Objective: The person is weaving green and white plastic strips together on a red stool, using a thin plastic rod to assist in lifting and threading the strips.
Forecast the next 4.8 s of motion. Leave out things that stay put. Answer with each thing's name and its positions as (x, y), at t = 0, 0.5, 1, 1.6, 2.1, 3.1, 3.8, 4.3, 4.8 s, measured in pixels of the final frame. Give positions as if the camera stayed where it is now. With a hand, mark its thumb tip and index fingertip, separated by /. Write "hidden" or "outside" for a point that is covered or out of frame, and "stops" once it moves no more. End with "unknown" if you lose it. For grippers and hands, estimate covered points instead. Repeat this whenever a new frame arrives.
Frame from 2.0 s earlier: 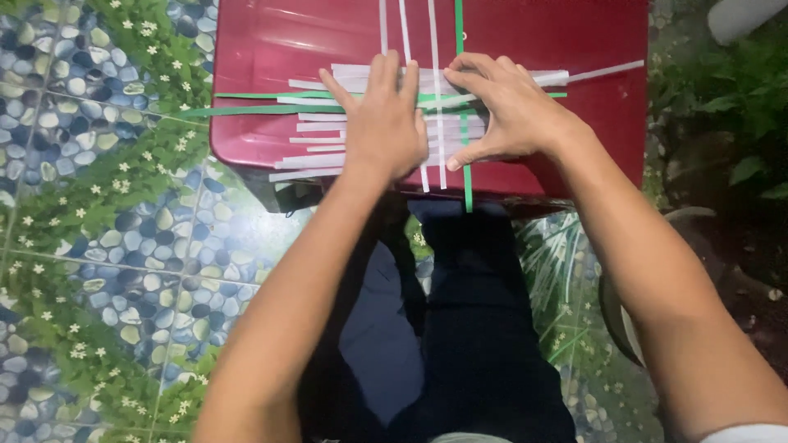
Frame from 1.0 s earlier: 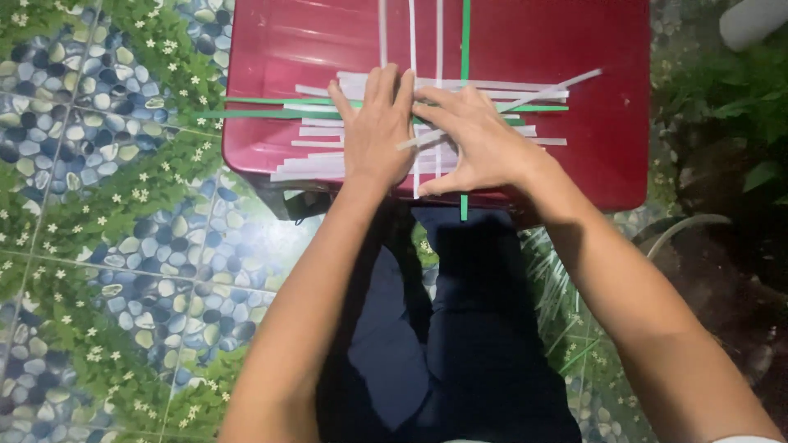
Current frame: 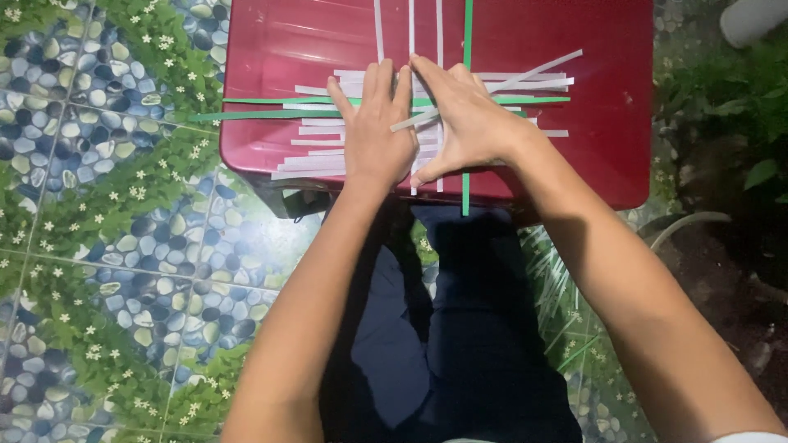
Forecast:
thin white plastic strip (rod): (488, 90) (512, 80) (517, 81) (515, 83) (539, 78) (603, 111) (551, 72) (570, 66) (564, 69)
right hand: (413, 187)/(413, 61) (433, 174)/(434, 43) (441, 174)/(438, 51) (449, 168)/(440, 56) (467, 169)/(462, 62) (589, 57)/(580, 75) (502, 34)/(495, 49) (478, 55)/(472, 56) (477, 47)/(469, 52)

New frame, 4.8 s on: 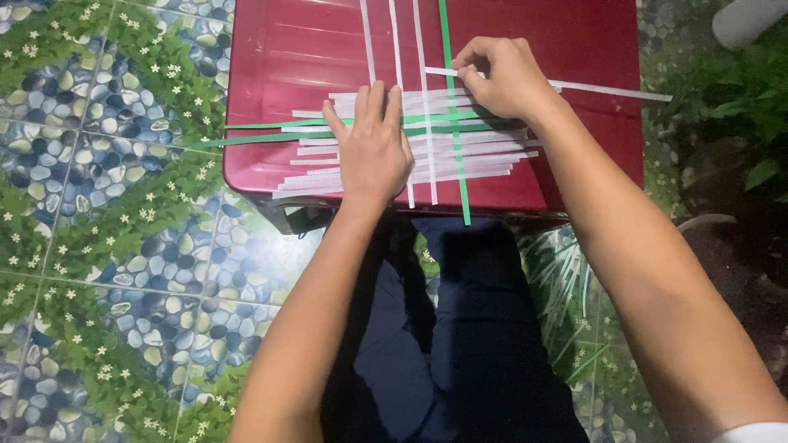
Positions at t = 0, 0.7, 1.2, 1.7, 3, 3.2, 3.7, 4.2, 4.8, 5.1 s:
thin white plastic strip (rod): (549, 82) (546, 73) (535, 75) (519, 76) (503, 66) (501, 65) (496, 67) (490, 67) (563, 79) (583, 98)
left hand: (398, 127)/(395, 90) (395, 131)/(403, 84) (398, 135)/(423, 84) stops
right hand: (465, 66)/(458, 71) (472, 64)/(467, 66) (461, 66)/(458, 69) (453, 73)/(464, 58) (465, 59)/(468, 45) (472, 56)/(472, 58) (467, 57)/(472, 62) (473, 49)/(470, 48) (545, 53)/(541, 47) (567, 75)/(571, 66)

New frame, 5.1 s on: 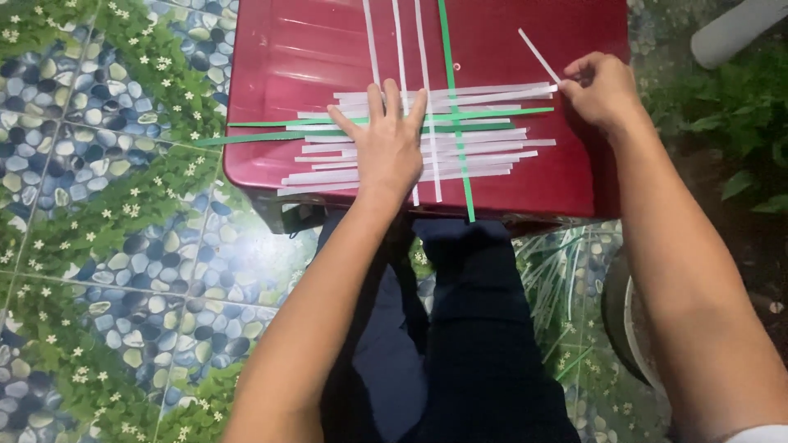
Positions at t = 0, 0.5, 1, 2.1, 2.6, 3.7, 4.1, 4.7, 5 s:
thin white plastic strip (rod): (579, 106) (608, 149) (599, 210) (546, 259) (538, 257) (546, 253) (555, 247) (543, 219) (518, 216)
left hand: (398, 138)/(423, 87) (385, 134)/(412, 69) (507, 175)/(533, 133) (486, 190)/(485, 161) (481, 187)/(490, 155) (485, 188)/(482, 143) stops
right hand: (565, 83)/(568, 75) (590, 138)/(589, 135) (594, 194)/(589, 189) (541, 247)/(535, 233) (536, 247)/(531, 233) (541, 251)/(534, 230) (541, 235)/(540, 220) (513, 195)/(522, 182) (493, 195)/(501, 179)

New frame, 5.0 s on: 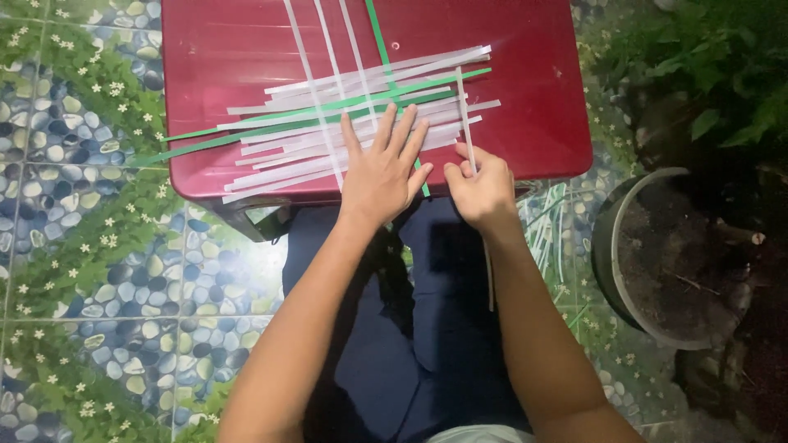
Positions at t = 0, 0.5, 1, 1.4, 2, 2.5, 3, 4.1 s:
thin white plastic strip (rod): (477, 187) (481, 174) (514, 190) (518, 207) (529, 224) (528, 210) (530, 210) (568, 210)
right hand: (448, 170)/(455, 153) (448, 143)/(450, 136) (506, 167)/(487, 163) (495, 186)/(485, 167) (497, 186)/(485, 171) (499, 184)/(489, 169) (498, 178)/(486, 162) (501, 164)/(496, 158)

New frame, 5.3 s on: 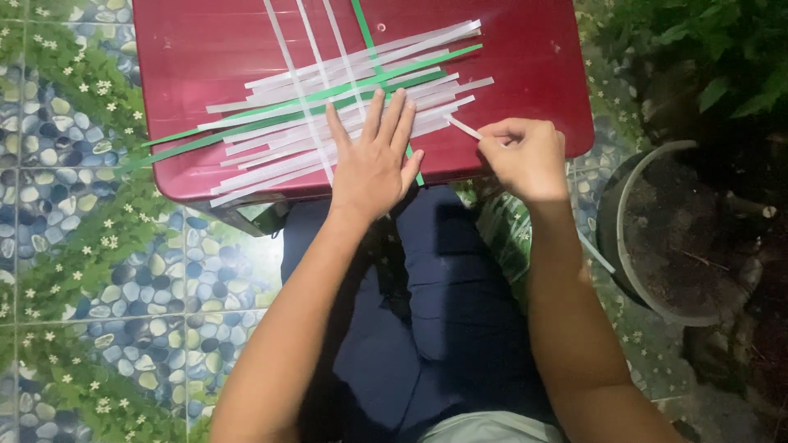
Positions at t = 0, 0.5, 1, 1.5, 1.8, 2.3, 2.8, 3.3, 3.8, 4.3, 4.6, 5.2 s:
thin white plastic strip (rod): (534, 187) (534, 179) (505, 163) (480, 179) (477, 174) (473, 161) (473, 153) (469, 145) (471, 159) (454, 147) (455, 147) (441, 137)
right hand: (484, 140)/(482, 134) (469, 140)/(472, 128) (445, 128)/(449, 117) (442, 121)/(458, 109) (442, 124)/(462, 108) (464, 115)/(468, 113) (451, 109)/(445, 104) (443, 115)/(435, 99) (437, 107)/(429, 105) (452, 97)/(445, 99) (456, 99)/(431, 107) (438, 103)/(414, 97)

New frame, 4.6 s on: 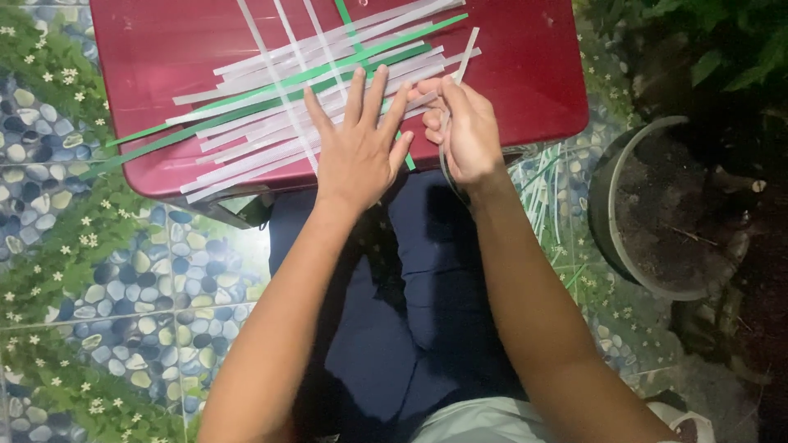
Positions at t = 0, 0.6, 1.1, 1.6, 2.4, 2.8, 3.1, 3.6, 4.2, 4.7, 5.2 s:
thin white plastic strip (rod): (445, 130) (429, 120) (490, 158) (469, 189) (452, 164) (453, 164) (453, 178) (443, 166) (463, 179) (455, 181) (449, 180)
left hand: (414, 133)/(411, 82) (409, 131)/(401, 99) (409, 132)/(386, 107) (408, 132)/(387, 107) (410, 132)/(376, 70) (406, 117)/(375, 71) (363, 119)/(367, 69) (361, 112)/(365, 71) (370, 115)/(365, 77) stops
right hand: (444, 79)/(418, 88) (425, 83)/(399, 77) (477, 90)/(456, 88) (446, 117)/(437, 115) (421, 116)/(425, 102) (422, 139)/(419, 118) (442, 165)/(440, 147) (436, 162)/(433, 141) (457, 172)/(450, 154) (449, 174)/(441, 158) (444, 174)/(435, 156)

